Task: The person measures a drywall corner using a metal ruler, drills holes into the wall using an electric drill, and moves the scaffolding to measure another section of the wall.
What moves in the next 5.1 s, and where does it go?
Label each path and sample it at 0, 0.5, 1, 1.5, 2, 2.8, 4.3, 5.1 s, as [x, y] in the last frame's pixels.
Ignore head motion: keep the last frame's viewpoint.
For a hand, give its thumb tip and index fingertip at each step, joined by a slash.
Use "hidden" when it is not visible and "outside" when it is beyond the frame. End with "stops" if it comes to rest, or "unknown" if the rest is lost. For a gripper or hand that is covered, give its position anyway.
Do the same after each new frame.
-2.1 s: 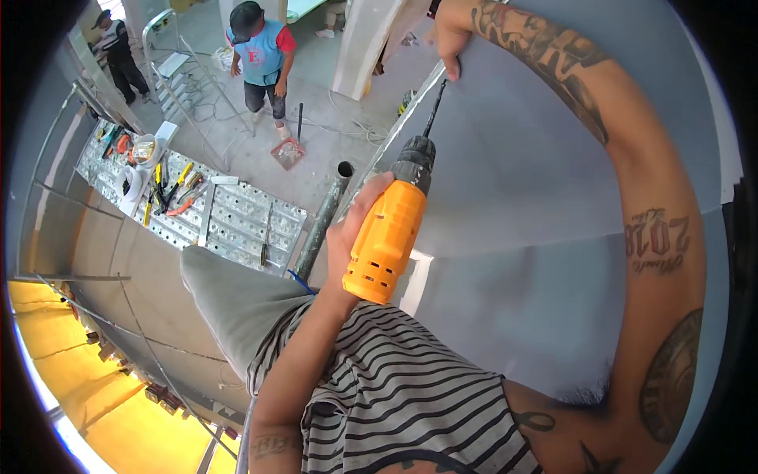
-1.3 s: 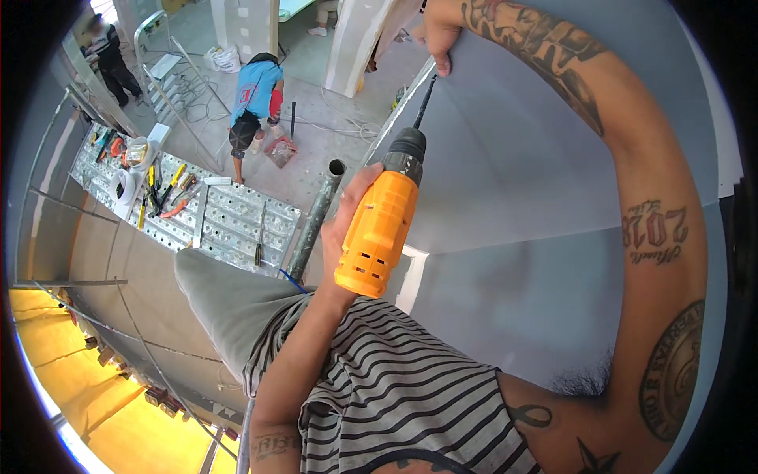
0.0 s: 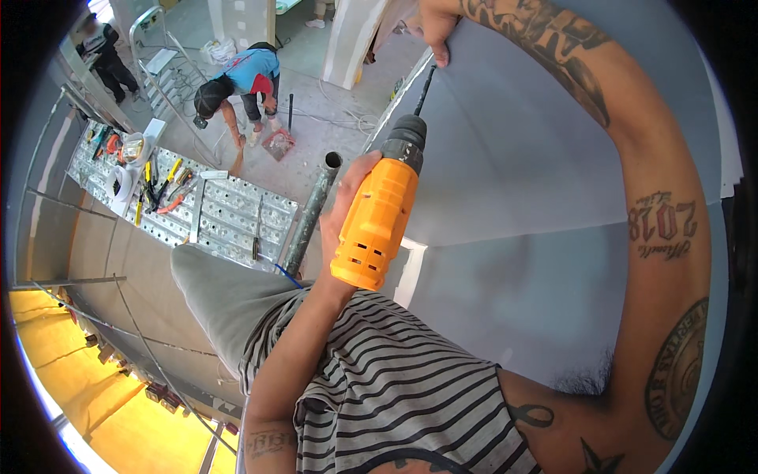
orange cordless drill: [380, 207] [381, 208] [382, 209] [385, 210] [391, 219] [375, 207] [350, 187] [367, 195]
left hand: [398, 200]/[379, 154] [396, 209]/[378, 164] [396, 207]/[373, 158] [399, 210]/[379, 163] [406, 222]/[380, 174] [390, 211]/[362, 157] [378, 197]/[366, 147] [380, 201]/[374, 165]
right hand: [446, 60]/[436, 38] [446, 60]/[436, 38] [446, 59]/[437, 39] [450, 62]/[439, 40] [449, 63]/[439, 36] [445, 36]/[442, 10] stops

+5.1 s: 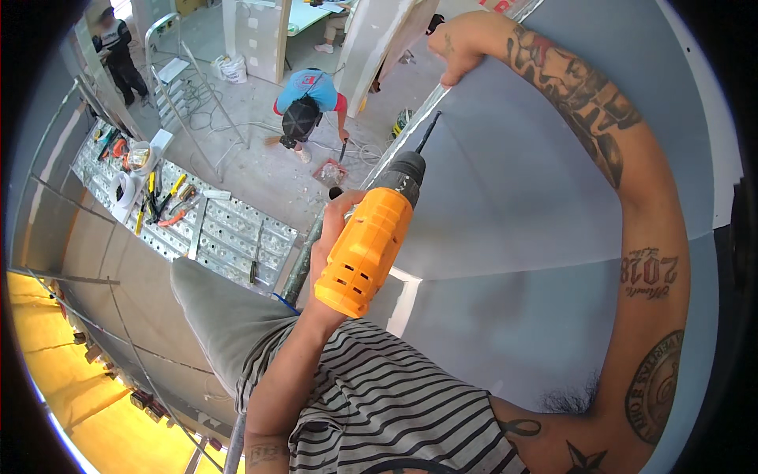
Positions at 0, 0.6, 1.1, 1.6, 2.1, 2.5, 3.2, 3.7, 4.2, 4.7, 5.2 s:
orange cordless drill: [371, 237] [375, 247] [381, 252] [334, 245] [269, 118] [271, 71] [280, 68] [287, 34] [311, 114] [264, 135] [387, 181]
left hand: [382, 243]/[378, 209] [386, 244]/[363, 200] [379, 250]/[375, 203] [351, 244]/[333, 196] [292, 155]/[304, 114] [291, 110]/[309, 70] [286, 97]/[307, 70] [294, 57]/[318, 50] [329, 135]/[334, 100] [283, 154]/[293, 130] [421, 197]/[419, 177]
right hand: [450, 81]/[454, 55] [439, 69]/[448, 49] [445, 174]/[414, 178] [437, 119]/[429, 117] [434, 122]/[426, 122] [529, 32]/[532, 13] [498, 40]/[479, 17] [488, 48]/[489, 33] [480, 38]/[488, 35] [478, 45]/[491, 37] [488, 61]/[490, 40]

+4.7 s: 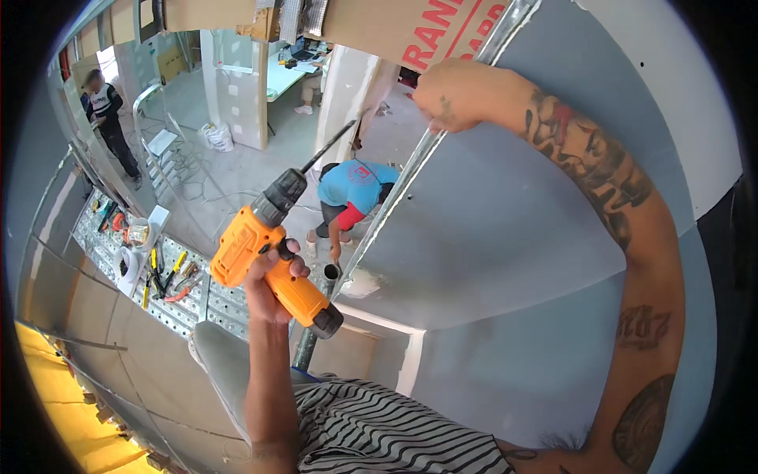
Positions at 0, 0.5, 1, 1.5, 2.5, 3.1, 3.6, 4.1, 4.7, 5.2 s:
orange cordless drill: [261, 237] [374, 267] [367, 269] [350, 284] [338, 335] [322, 282] [365, 270] [357, 282] [285, 256] [268, 208]
left hand: [280, 254]/[285, 229] [405, 277]/[400, 259] [405, 275]/[396, 254] [384, 290]/[348, 243] [358, 337]/[338, 316] [359, 292]/[352, 268] [401, 276]/[391, 251] [386, 284]/[370, 264] [307, 288]/[313, 255] [283, 233]/[297, 212]
right hand: [440, 123]/[451, 111] [450, 139]/[450, 117] [451, 138]/[450, 119] [452, 135]/[446, 114] [426, 184]/[419, 172] [423, 148]/[411, 142] [435, 141]/[422, 133] [431, 138]/[423, 133] [467, 110]/[453, 99] [461, 109]/[445, 102]

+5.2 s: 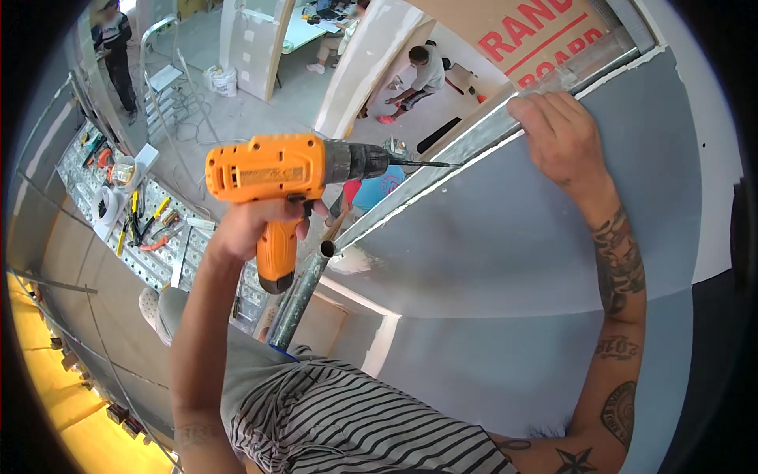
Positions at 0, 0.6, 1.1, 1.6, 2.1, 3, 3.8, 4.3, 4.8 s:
orange cordless drill: [284, 175] [343, 296] [266, 274] [218, 226] [232, 297] [224, 289] stops
metal L-shaped square ruler: [181, 252] [181, 252] [181, 252] [181, 252] [181, 252] [208, 202] [408, 186] [423, 181] [451, 184]
left hand: [295, 208]/[313, 183] [362, 302]/[352, 254] [311, 284]/[299, 252] [206, 248]/[201, 211] [221, 294]/[224, 273] [219, 228]/[221, 228] [412, 201]/[409, 206] [421, 191]/[417, 209] [549, 417]/[568, 392]
right hand: [531, 117]/[518, 103] [534, 114]/[524, 101] [459, 133]/[450, 121] [272, 284]/[274, 283] [289, 295]/[287, 292] [284, 253]/[284, 251] [413, 104]/[417, 115] [425, 111]/[432, 121] [483, 123]/[487, 136]

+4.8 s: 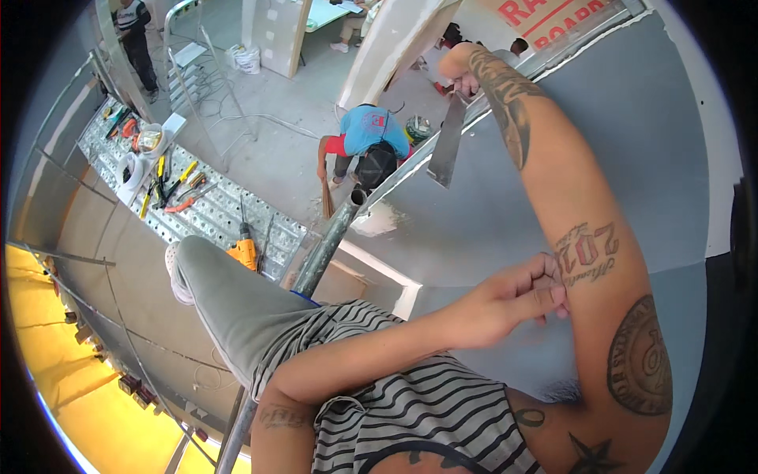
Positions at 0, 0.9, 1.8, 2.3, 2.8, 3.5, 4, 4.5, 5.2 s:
metal L-shaped square ruler: [449, 137] [422, 133] [420, 158] [407, 161] [397, 162] [383, 156] [390, 159] [394, 161] [208, 184]
left hand: [568, 316]/[581, 298] [364, 141]/[367, 119] [436, 86]/[449, 90] [435, 86]/[451, 104] [426, 85]/[438, 97] [424, 88]/[429, 102] [425, 84]/[439, 100] [425, 90]/[436, 101] [176, 208]/[178, 204]
right hand: [475, 82]/[479, 95] [427, 73]/[431, 82] [424, 67]/[424, 65] [658, 147]/[653, 142] [643, 136]/[642, 136] [643, 150]/[637, 146] [571, 137]/[590, 128] [324, 262]/[322, 252] [284, 256]/[282, 253]

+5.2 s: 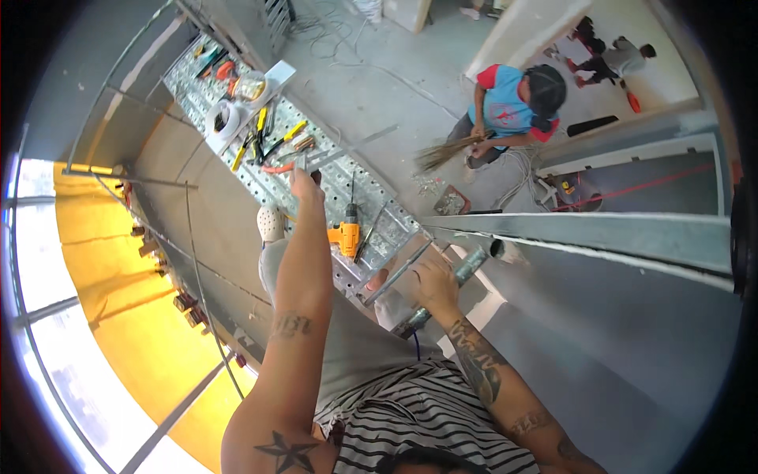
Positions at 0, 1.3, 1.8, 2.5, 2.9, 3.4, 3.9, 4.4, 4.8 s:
orange cordless drill: [347, 235] [376, 188] [396, 355] [474, 403] [457, 404] [509, 438] [521, 424] [528, 415] [539, 414]
metal L-shaped square ruler: [343, 149] [320, 184] stops
left hand: [298, 162]/[300, 156] [367, 210]/[354, 188] [416, 346]/[397, 313] [475, 372]/[484, 346] [446, 356]/[464, 351] [520, 400]/[537, 380] [527, 394]/[550, 371] [534, 385]/[552, 362] [543, 389]/[563, 363]
right hand: [413, 272]/[412, 266] [415, 271]/[416, 269] [512, 184]/[501, 182] [606, 232]/[583, 216] [652, 255]/[670, 225] [648, 255]/[669, 208] [649, 268]/[664, 200] stops

